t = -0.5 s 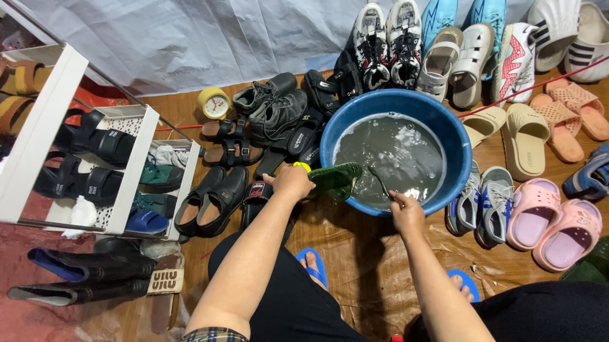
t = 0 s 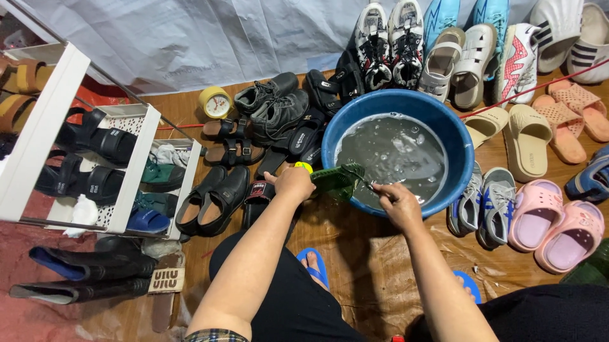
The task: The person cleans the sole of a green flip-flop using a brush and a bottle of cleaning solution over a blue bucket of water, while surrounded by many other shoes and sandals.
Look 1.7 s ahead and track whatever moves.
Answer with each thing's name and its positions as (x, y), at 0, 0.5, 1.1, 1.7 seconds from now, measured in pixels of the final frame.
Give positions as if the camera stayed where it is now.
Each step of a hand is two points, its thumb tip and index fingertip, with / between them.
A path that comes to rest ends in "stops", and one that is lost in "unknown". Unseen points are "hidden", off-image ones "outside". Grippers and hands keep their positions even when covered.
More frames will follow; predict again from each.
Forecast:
small dark cleaning brush: (364, 181) (379, 178) (361, 176) (394, 179)
right hand: (381, 197)/(376, 187) (393, 194)/(388, 183) (375, 193)/(370, 181) (406, 187)/(402, 186)

